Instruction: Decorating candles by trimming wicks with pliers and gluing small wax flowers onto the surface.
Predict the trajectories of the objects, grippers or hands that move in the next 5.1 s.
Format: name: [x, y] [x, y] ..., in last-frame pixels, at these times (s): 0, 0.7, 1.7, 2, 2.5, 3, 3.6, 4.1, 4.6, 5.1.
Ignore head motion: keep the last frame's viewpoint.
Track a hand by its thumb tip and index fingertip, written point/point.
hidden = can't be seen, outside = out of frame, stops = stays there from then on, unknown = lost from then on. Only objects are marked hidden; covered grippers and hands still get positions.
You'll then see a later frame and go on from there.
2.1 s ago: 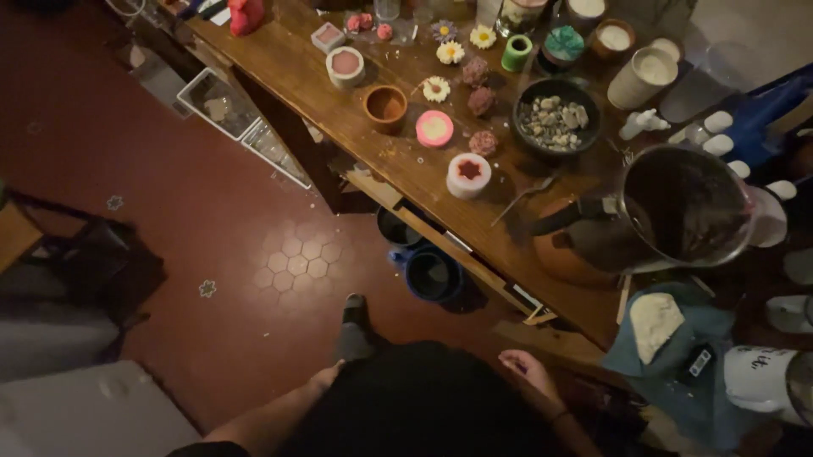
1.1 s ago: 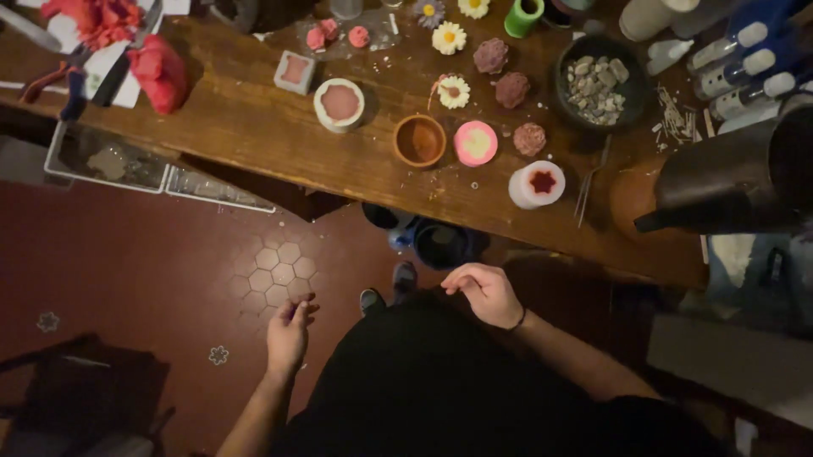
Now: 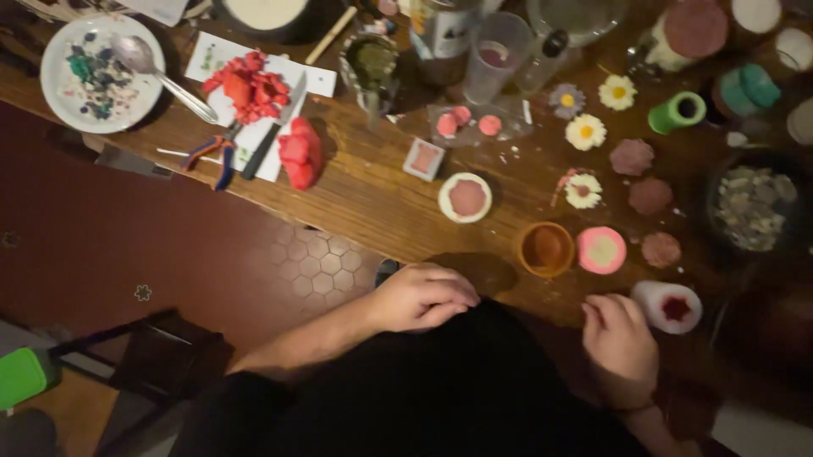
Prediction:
small metal wick tab: hidden hidden [425, 162] [425, 165] [427, 175] [399, 176] [386, 191] [371, 207] [358, 216] [361, 243]
left hand: [464, 305]/[472, 300] [418, 261]/[428, 258] [403, 268]/[409, 268] [400, 268]/[404, 269] [368, 219]/[378, 222] [369, 176]/[370, 171] [397, 193]/[400, 188] [395, 211]/[400, 209] [376, 221]/[382, 224] [380, 224]/[377, 233]
right hand: [589, 310]/[590, 296] [664, 266]/[680, 256] [429, 172]/[429, 147] [429, 176]/[428, 151] [430, 183]/[429, 163] [422, 186]/[423, 167] [383, 189]/[420, 142] [356, 207]/[385, 158] [351, 218]/[373, 171] [371, 242]/[390, 203]

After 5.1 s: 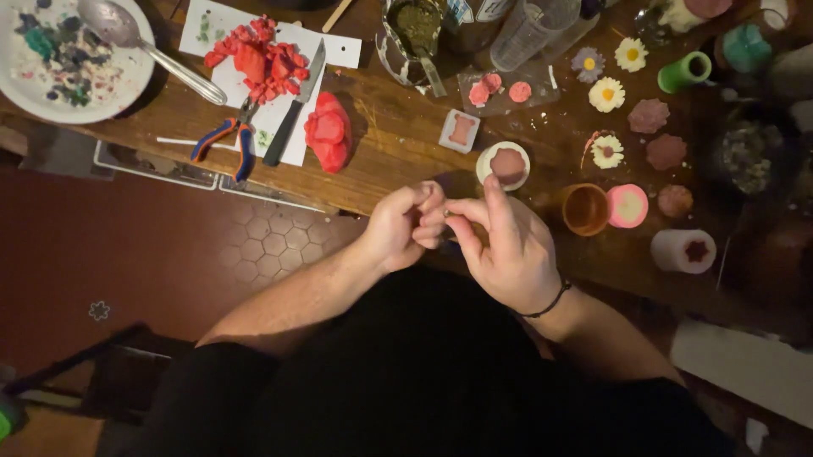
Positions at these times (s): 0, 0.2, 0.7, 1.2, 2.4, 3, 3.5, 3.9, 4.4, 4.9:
blue and orange pliers: [235, 132] [235, 132] [235, 132] [235, 132] [265, 102] [293, 93] [328, 88] [318, 104] [356, 145] [407, 204]
small metal wick tab: [446, 213] [473, 234] [492, 288] hidden hidden hidden hidden hidden hidden hidden
left hand: [430, 197]/[426, 206] [440, 210]/[445, 217] [482, 284]/[479, 267] [374, 281]/[380, 275] [173, 163]/[188, 156] [238, 123]/[244, 123] [236, 109]/[247, 94] [274, 130]/[283, 110] [241, 120]/[245, 131] [232, 168]/[243, 130]
right hand: [450, 213]/[485, 168] [475, 233]/[508, 192] [503, 298]/[523, 262] [427, 278]/[417, 254] [294, 110]/[289, 108] [331, 96]/[329, 96] [371, 103]/[371, 98] [359, 120]/[361, 116] [393, 165]/[393, 159] [446, 223]/[445, 222]

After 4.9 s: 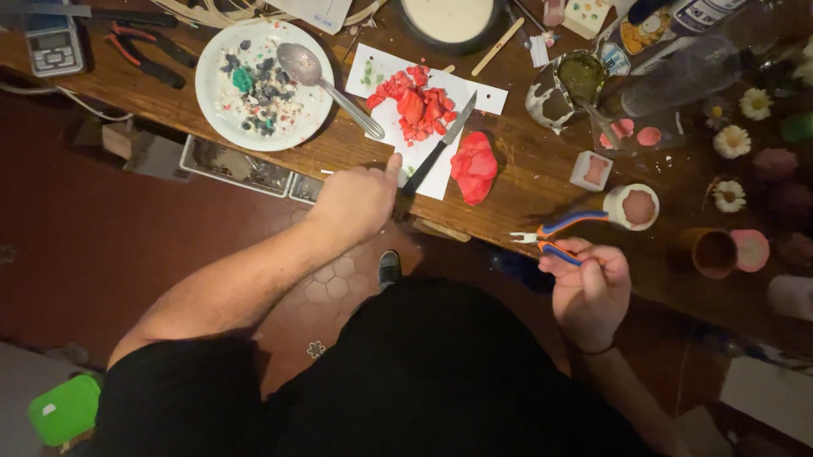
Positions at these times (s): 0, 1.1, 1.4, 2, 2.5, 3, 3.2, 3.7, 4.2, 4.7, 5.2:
blue and orange pliers: [551, 237] [692, 330] [706, 314] [692, 293] [692, 292] [704, 318] [690, 319] [697, 304] [645, 301] [619, 303] [600, 304]
small metal wick tab: hidden hidden hidden [676, 249] [680, 249] [692, 258] [697, 262] [712, 275] hidden hidden hidden
left hand: [381, 194]/[389, 159] [582, 223]/[587, 224] [614, 215]/[635, 222] [622, 220]/[669, 230] [626, 238]/[652, 230] [731, 370]/[721, 282] [724, 395]/[724, 295] [688, 278]/[705, 258] [642, 280]/[629, 274] [598, 301]/[581, 292] [589, 297]/[566, 291]
right hand: [591, 257]/[586, 256] [687, 325]/[665, 320] [701, 310]/[677, 295] [682, 290]/[657, 271] [683, 290]/[660, 273] [690, 314]/[676, 295] [680, 320]/[672, 305] [673, 297]/[673, 279] [632, 296]/[621, 294] [610, 307]/[606, 294] [596, 309]/[590, 295]

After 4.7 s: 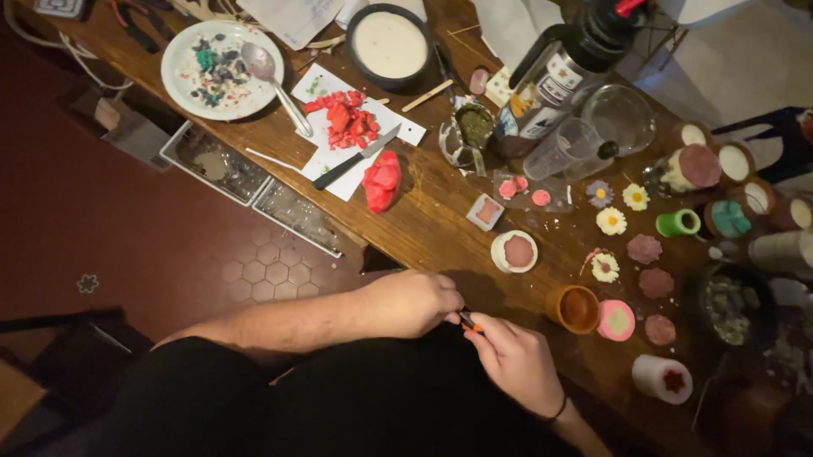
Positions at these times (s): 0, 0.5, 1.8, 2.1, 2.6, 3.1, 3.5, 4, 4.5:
blue and orange pliers: [473, 326] [457, 325] [458, 322] [461, 324] [464, 324] [464, 319] [468, 324] [478, 323] [457, 283]
left hand: [457, 322]/[448, 314] [449, 316]/[435, 310] [443, 319]/[438, 307] [443, 316]/[444, 308] [446, 323]/[438, 309] [438, 304]/[428, 301] [441, 313]/[431, 310] [446, 310]/[444, 305] [375, 219]/[378, 214]
right hand: [470, 335]/[468, 320] [457, 334]/[455, 320] [454, 331]/[450, 316] [457, 334]/[453, 318] [459, 335]/[457, 318] [450, 322]/[455, 316] [453, 330]/[460, 328] [460, 332]/[465, 329] [437, 288]/[442, 288]

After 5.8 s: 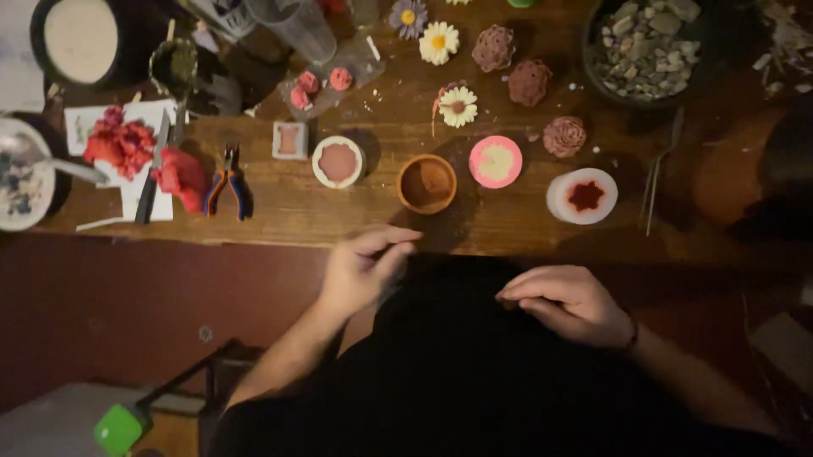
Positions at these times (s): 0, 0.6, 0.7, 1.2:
left hand: [409, 244]/[412, 233] [461, 270]/[475, 264] [464, 271]/[476, 268] [421, 252]/[436, 247]
right hand: [517, 306]/[501, 300] [583, 307]/[558, 298] [586, 304]/[561, 297] [577, 272]/[546, 275]

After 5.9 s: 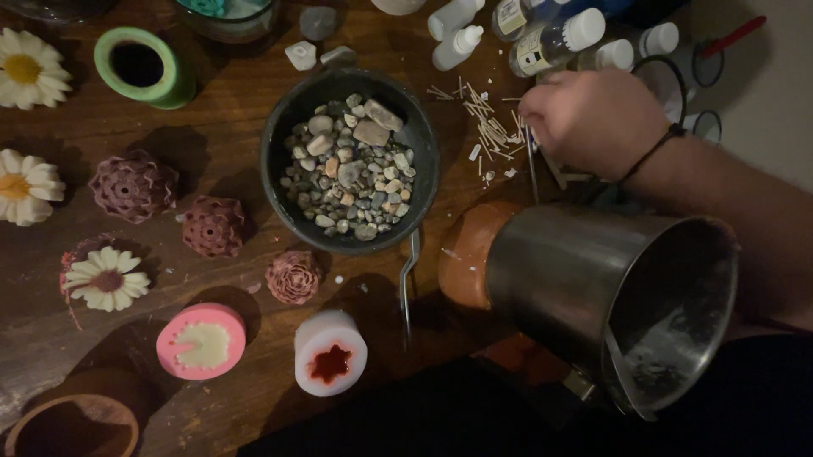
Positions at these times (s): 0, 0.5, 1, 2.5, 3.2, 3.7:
thin wick piece: [531, 159] [535, 184] [522, 152] hidden hidden hidden
short white wick piece: hidden hidden hidden outside outside [490, 422]
right hand: [537, 111]/[541, 120] [525, 128]/[547, 133] [652, 87]/[660, 93] outside [504, 442]/[490, 442] [503, 414]/[502, 417]

